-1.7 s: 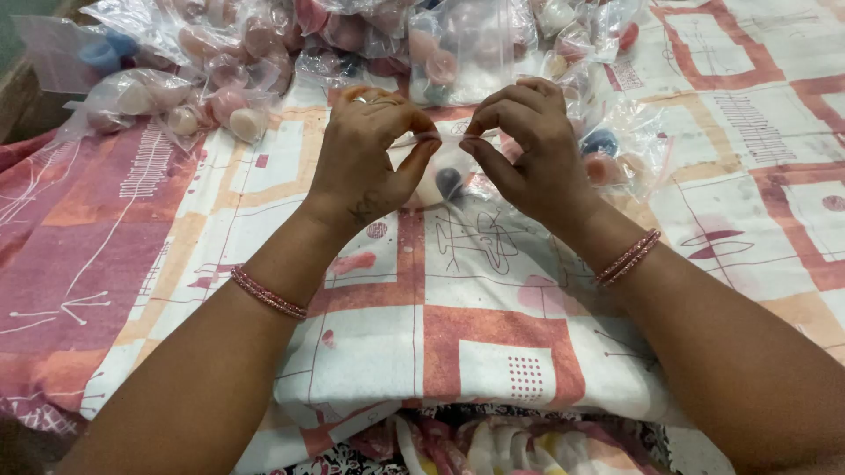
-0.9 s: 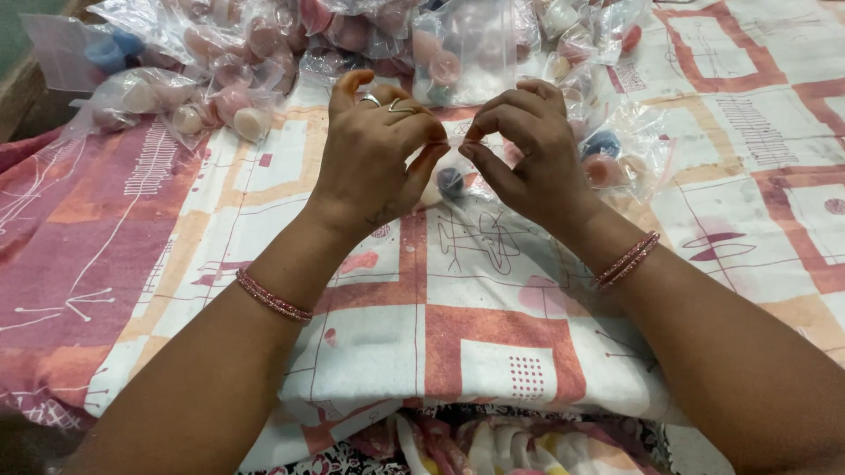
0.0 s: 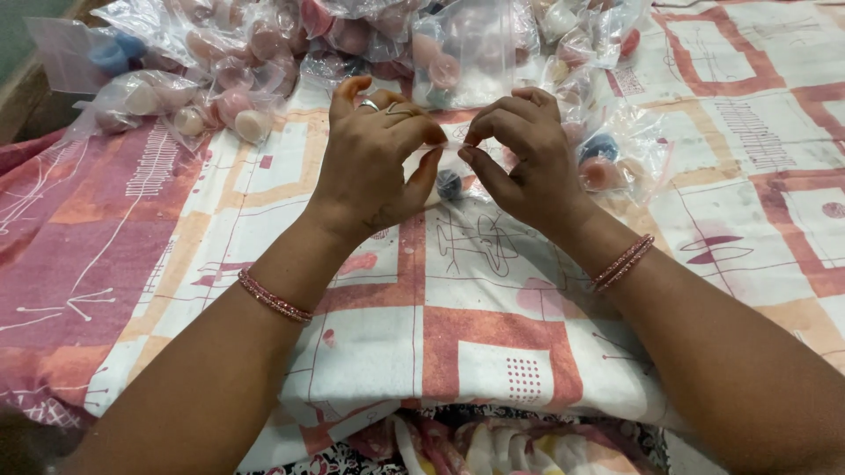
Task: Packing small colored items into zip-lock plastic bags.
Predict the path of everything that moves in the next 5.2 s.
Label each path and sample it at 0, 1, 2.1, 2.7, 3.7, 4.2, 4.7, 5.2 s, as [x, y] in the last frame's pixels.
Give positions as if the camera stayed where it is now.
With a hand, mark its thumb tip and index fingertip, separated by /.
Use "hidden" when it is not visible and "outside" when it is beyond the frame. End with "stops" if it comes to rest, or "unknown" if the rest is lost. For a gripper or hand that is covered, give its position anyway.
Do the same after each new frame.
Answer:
zip-lock bag with navy, cream and pink pieces: [448, 181] [494, 213] [488, 207] [493, 212] [483, 203] [491, 211] [493, 213] [501, 217]
left hand: [435, 148]/[437, 149] [479, 176]/[471, 165] [456, 168]/[446, 168] [466, 181]/[452, 162] [462, 164]/[453, 157] [487, 182]/[477, 157] [480, 178]/[472, 178] [491, 185]/[485, 185]
right hand: [462, 150]/[476, 145] [526, 156]/[517, 147] [533, 157]/[531, 154] [536, 158]/[539, 155] [513, 170]/[517, 161] [518, 175]/[526, 174] [520, 180]/[522, 173] [514, 186]/[522, 179]

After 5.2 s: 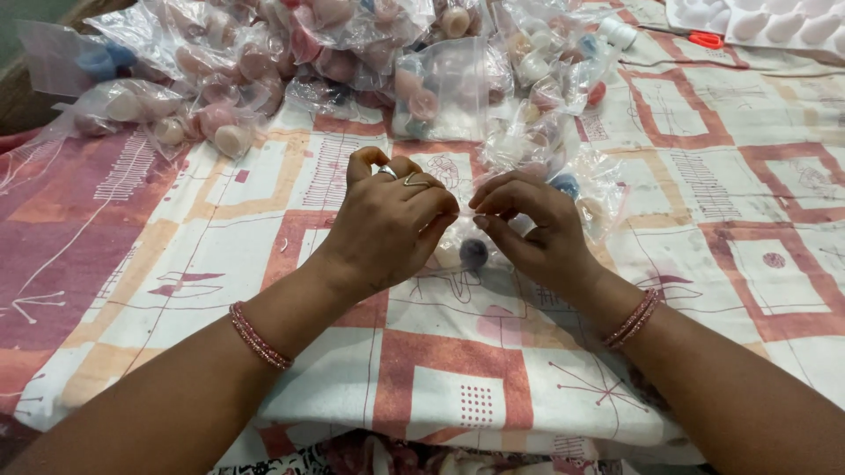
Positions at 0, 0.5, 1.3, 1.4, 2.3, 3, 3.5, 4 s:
zip-lock bag with navy, cream and pink pieces: [462, 247] [465, 249] [461, 224] [460, 225] [460, 228] [458, 221] [462, 222] [472, 242]
left hand: [454, 215]/[448, 215] [461, 216]/[452, 218] [434, 188]/[420, 182] [428, 183]/[411, 187] [439, 192]/[428, 184] [424, 176]/[431, 133] [454, 193]/[446, 151] [469, 218]/[476, 205]
right hand: [477, 218]/[485, 212] [476, 216]/[484, 211] [503, 186]/[503, 181] [504, 186]/[502, 181] [500, 194]/[504, 188] [504, 180]/[498, 191] [500, 183]/[518, 132] [483, 216]/[476, 160]

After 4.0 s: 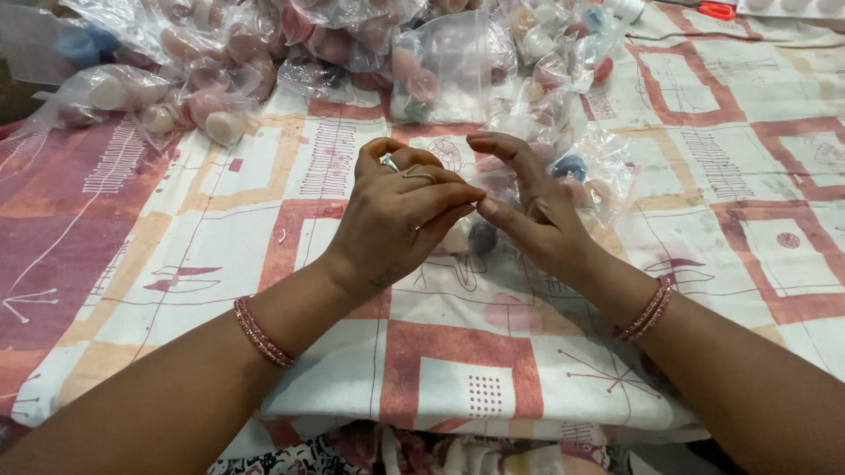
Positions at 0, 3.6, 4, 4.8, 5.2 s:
zip-lock bag with red, purple and pink pieces: hidden [509, 209] [509, 209] [530, 205] [449, 222]
left hand: [469, 209]/[476, 196] outside outside [511, 180]/[491, 173] [410, 205]/[390, 205]

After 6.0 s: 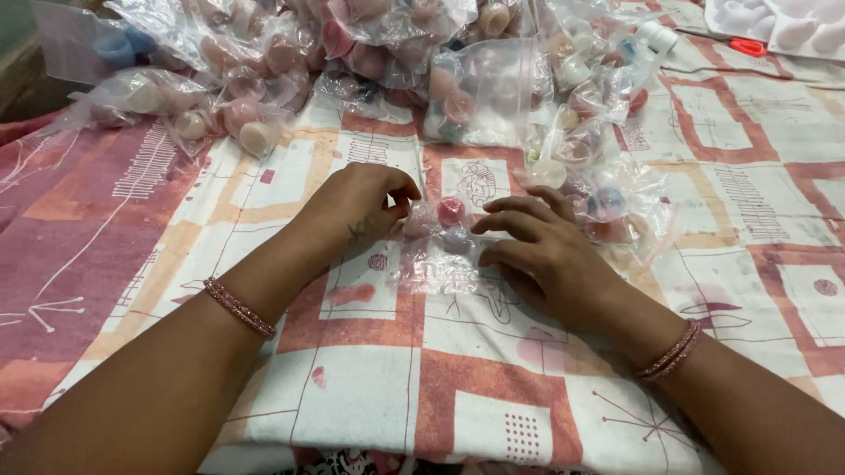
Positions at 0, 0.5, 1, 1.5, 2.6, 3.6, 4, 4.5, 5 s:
zip-lock bag with red, purple and pink pieces: [438, 243] [453, 230] [503, 261] [493, 254] [403, 267] [468, 249] [474, 249] [483, 255] [504, 236]
left hand: [405, 215]/[414, 197] [401, 201]/[413, 187] [467, 237]/[494, 202] [464, 205]/[471, 207] [449, 219]/[447, 222] [474, 217]/[473, 204] [477, 223]/[472, 209] [478, 232]/[473, 218] [464, 198]/[474, 172]
right hand: [488, 271]/[482, 260] [501, 252]/[506, 250] [558, 202]/[553, 200] [547, 198]/[543, 200] [502, 263]/[492, 258] [520, 232]/[528, 226] [517, 236]/[529, 230] [509, 243]/[518, 234] [551, 203]/[544, 192]

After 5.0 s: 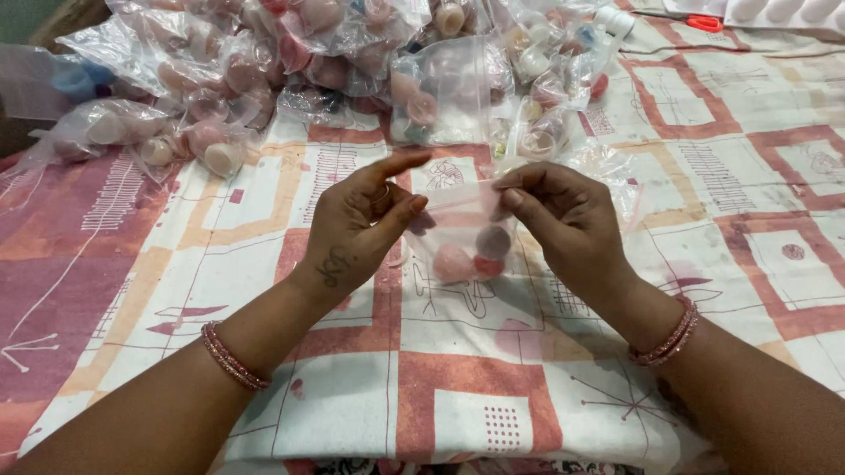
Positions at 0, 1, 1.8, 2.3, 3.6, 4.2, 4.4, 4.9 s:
zip-lock bag with red, purple and pink pieces: [465, 237] [452, 241] [449, 232] [450, 233] outside hidden hidden hidden
zip-lock bag with pink and cream pieces: [218, 144] [218, 144] [218, 144] [218, 144] [218, 144] [218, 144] [218, 144] [226, 126]
left hand: [422, 203]/[430, 175] [422, 210]/[421, 176] [419, 214]/[425, 183] [416, 205]/[412, 200] outside outside outside [247, 159]/[239, 138]
right hand: [511, 199]/[503, 189] [489, 208]/[487, 184] [485, 217]/[479, 187] [484, 211]/[486, 201] [480, 231]/[473, 206] [487, 236]/[479, 210] [488, 243]/[479, 213] [483, 258]/[473, 222]

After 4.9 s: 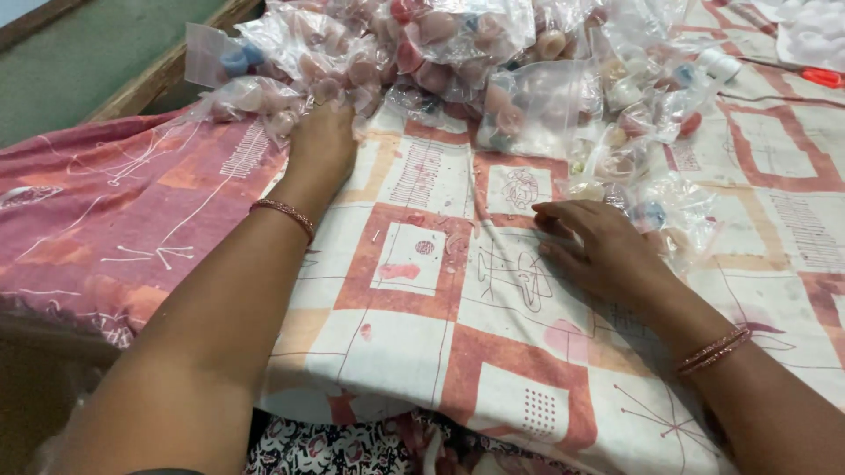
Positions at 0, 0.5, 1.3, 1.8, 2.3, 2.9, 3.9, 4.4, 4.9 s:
zip-lock bag with pink and cream pieces: [337, 103] [499, 175] [497, 233] [489, 231] [496, 236] [498, 235] [500, 240] [504, 245] [507, 243]
left hand: [348, 133]/[345, 114] [476, 142]/[486, 152] [488, 205]/[504, 176] [496, 186]/[497, 185] [500, 198]/[501, 197] [509, 207]/[506, 198] [519, 217]/[513, 201] [526, 216]/[518, 209] [522, 218]/[516, 213]
right hand: [544, 246]/[540, 212] [536, 230]/[547, 175] [564, 207]/[567, 200] [539, 227]/[550, 217] [552, 214]/[556, 216] [546, 218]/[556, 211] stops

